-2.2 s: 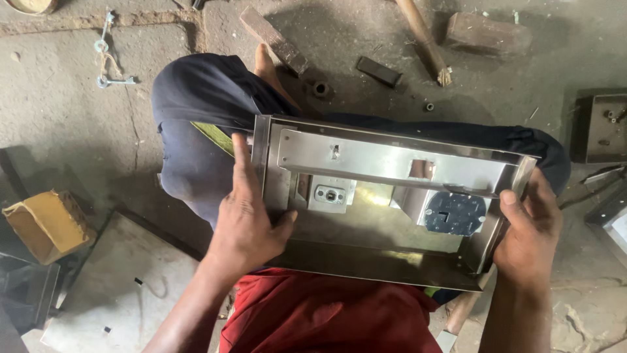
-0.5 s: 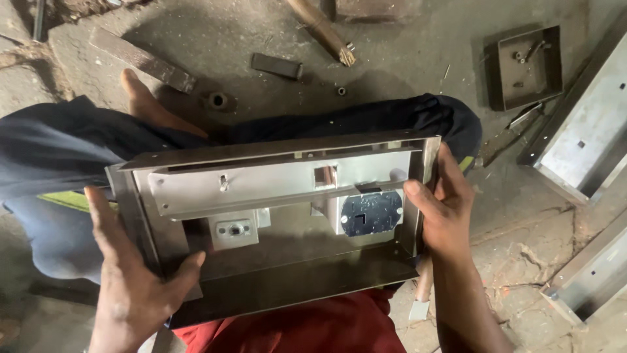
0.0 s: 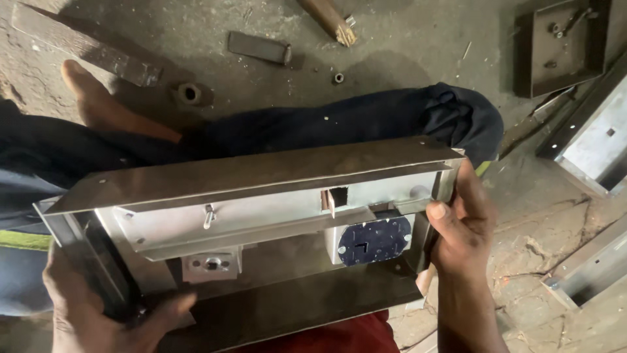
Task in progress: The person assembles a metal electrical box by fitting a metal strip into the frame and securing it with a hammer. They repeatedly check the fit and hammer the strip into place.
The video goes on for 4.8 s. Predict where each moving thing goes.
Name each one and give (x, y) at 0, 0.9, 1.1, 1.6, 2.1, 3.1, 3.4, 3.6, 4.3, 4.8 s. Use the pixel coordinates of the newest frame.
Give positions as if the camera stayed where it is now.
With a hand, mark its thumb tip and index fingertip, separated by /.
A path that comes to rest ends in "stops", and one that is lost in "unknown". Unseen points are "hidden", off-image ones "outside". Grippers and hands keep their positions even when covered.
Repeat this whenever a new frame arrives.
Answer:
open metal box frame with lock: (269, 245) (274, 241) (271, 253) (274, 248) (275, 250) (275, 240) (278, 238) (254, 240) (284, 231) (278, 234)
slotted silver metal strip: (279, 211) (270, 197) (267, 211) (285, 201) (267, 209) (296, 211) (303, 196) (280, 191) stops
left hand: (185, 301)/(62, 221) (176, 291)/(57, 231) (172, 291)/(51, 246) (193, 293)/(67, 229) (169, 285)/(27, 232) (126, 305)/(91, 224) (140, 301)/(120, 221) (157, 291)/(100, 220) (176, 270)/(13, 205) (177, 287)/(0, 232)
right hand: (432, 201)/(434, 166) (431, 195)/(441, 152) (428, 199)/(434, 157) (433, 198)/(440, 168) (437, 208)/(444, 166) (461, 197)/(462, 159) (461, 191)/(456, 160) (441, 184)/(438, 148) (430, 191)/(435, 155) (432, 192)/(436, 155)

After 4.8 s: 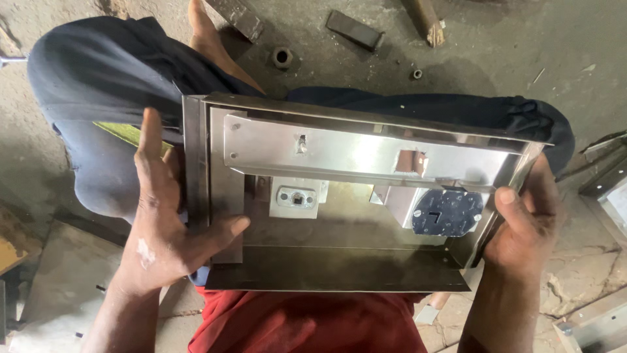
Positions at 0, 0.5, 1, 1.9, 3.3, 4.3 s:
open metal box frame with lock: (353, 196) (341, 197) (383, 189) (350, 197) (322, 193) (572, 103)
slotted silver metal strip: (361, 155) (357, 156) (362, 171) (379, 158) (348, 148) hidden
left hand: (247, 226)/(136, 127) (247, 210)/(131, 119) (254, 222)/(146, 123) (261, 234)/(183, 114) (239, 221)/(152, 113) unknown
right hand: (502, 191)/(510, 158) (538, 188)/(535, 167) (295, 264)/(305, 263) (549, 213)/(507, 174) (494, 178)/(490, 181) (598, 174)/(566, 158)

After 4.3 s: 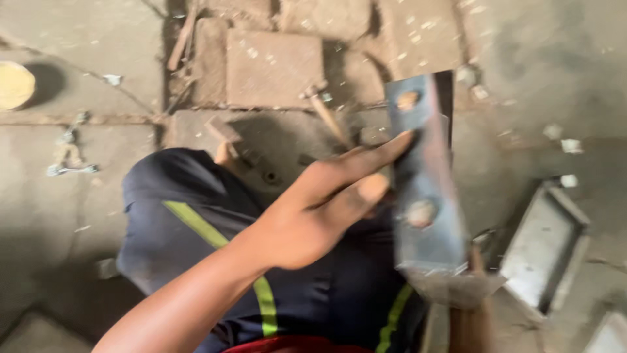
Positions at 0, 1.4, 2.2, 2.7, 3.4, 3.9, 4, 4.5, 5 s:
open metal box frame with lock: (431, 196) (350, 247) (255, 286) (278, 274) (299, 288) stops
slotted silver metal strip: hidden (375, 201) (272, 251) (311, 234) (316, 222) (242, 208) (251, 212) (246, 212) (298, 234)
wooden-handled ball-peen hammer: (331, 120) (331, 120) (331, 120) (331, 120) (331, 120) (359, 123) (352, 122) (551, 201) (552, 240)
left hand: (374, 190)/(396, 141) (254, 281)/(258, 233) (138, 300)/(124, 284) (224, 296)/(199, 258) (313, 241)/(304, 202) (223, 257)/(191, 211) (227, 261)/(187, 214) (209, 268)/(161, 221) (255, 292)/(210, 227)
right hand: (461, 235)/(445, 230) (442, 220)/(433, 215) (407, 245)/(407, 233) (392, 242)/(403, 226) (483, 252)/(484, 243) (351, 152)/(356, 123) (349, 142)/(343, 118) (494, 263)/(513, 207) (439, 292)/(406, 282)

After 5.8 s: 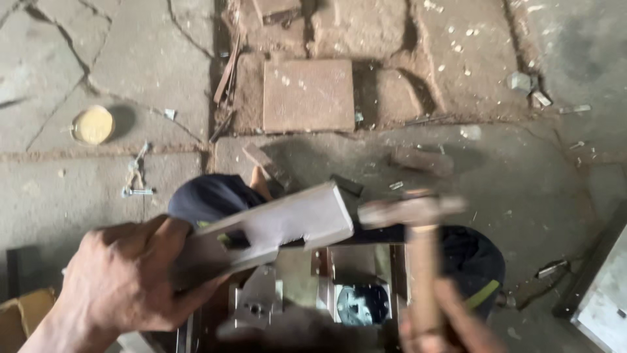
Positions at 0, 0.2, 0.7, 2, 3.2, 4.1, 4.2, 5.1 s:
open metal box frame with lock: (304, 304) (304, 304) (304, 304) (304, 304) (324, 286) (321, 288) (320, 287) (326, 296)
slotted silver metal strip: (255, 235) (251, 230) (243, 239) (312, 251) (324, 251) (310, 250) (309, 244) (320, 244)
wooden-handled ball-peen hammer: (423, 265) (403, 268) (435, 260) hidden hidden hidden hidden (497, 244)
left hand: (219, 273)/(174, 231) (214, 267)/(171, 222) (216, 276)/(174, 241) (190, 245)/(164, 216) (187, 281)/(190, 298) (227, 295)/(188, 262) (231, 291)/(193, 255) (224, 308)/(191, 249)
right hand: (439, 312)/(413, 301) (419, 341)/(413, 291) (426, 300)/(401, 274) (375, 273)/(364, 222) (386, 296)/(373, 249) (314, 347)/(312, 312) (300, 341)/(306, 321) (449, 248)/(421, 229)

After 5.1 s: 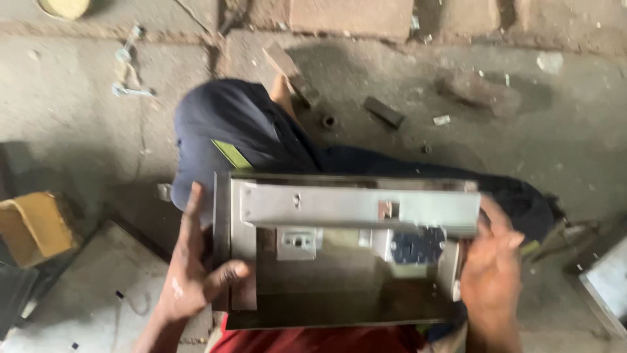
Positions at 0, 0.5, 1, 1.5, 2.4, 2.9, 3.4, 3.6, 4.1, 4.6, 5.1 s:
open metal box frame with lock: (343, 250) (352, 249) (345, 243) (340, 243) (344, 248) (348, 243) (343, 242) (362, 247) (460, 181) (543, 195) (457, 194)
slotted silver metal strip: (358, 209) (362, 213) (351, 200) (348, 226) (368, 216) (355, 207) (365, 211) (385, 209) (415, 190) (454, 166) (504, 135)
left hand: (244, 271)/(202, 190) (274, 261)/(197, 177) (269, 242)/(197, 174) (257, 252)/(184, 185) (238, 247)/(236, 206) (260, 251)/(208, 170) (243, 243)/(230, 175) (251, 243)/(259, 192) (342, 224)/(369, 128) (463, 308)/(476, 143) (367, 280)/(358, 142)
right hand: (512, 240)/(472, 204) (505, 234)/(497, 209) (462, 221)/(467, 197) (477, 250)/(482, 225) (491, 240)/(474, 217) (472, 234)/(478, 205) (475, 239)/(474, 213) (489, 245)/(487, 224) (527, 223)/(508, 212) (521, 230)/(502, 221) (539, 225)/(517, 215)

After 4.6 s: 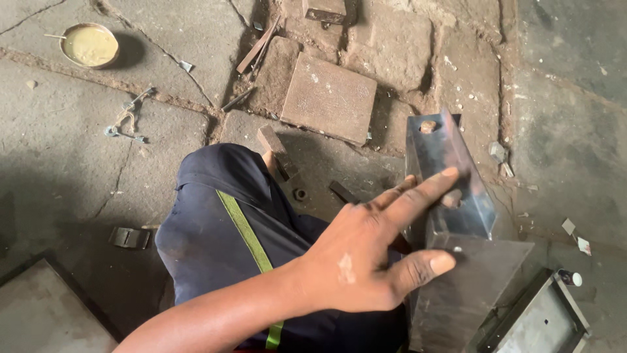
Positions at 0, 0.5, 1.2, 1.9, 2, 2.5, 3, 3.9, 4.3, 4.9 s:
open metal box frame with lock: (456, 235) (403, 234) (371, 256) (374, 257) (373, 253) (353, 260) (345, 265) (342, 263) (334, 261) (345, 262)
slotted silver metal strip: (402, 209) (433, 187) (371, 236) (386, 239) (386, 229) (373, 225) (364, 238) (364, 232) (357, 228) (367, 227)
left hand: (440, 264)/(435, 170) (370, 265)/(363, 168) (249, 209)/(240, 178) (249, 232)/(243, 188) (258, 230)/(250, 175) (268, 229)/(259, 179) (240, 240)/(242, 195) (268, 242)/(261, 169) (258, 225)/(262, 196) (283, 241)/(274, 159)
right hand: (442, 271)/(427, 266) (454, 264)/(438, 259) (498, 292)/(527, 265) (493, 273)/(511, 247) (485, 271)/(498, 246) (462, 264)/(469, 243) (456, 277)/(471, 251) (438, 274)/(445, 253) (436, 269)/(441, 247) (440, 266)/(440, 247)

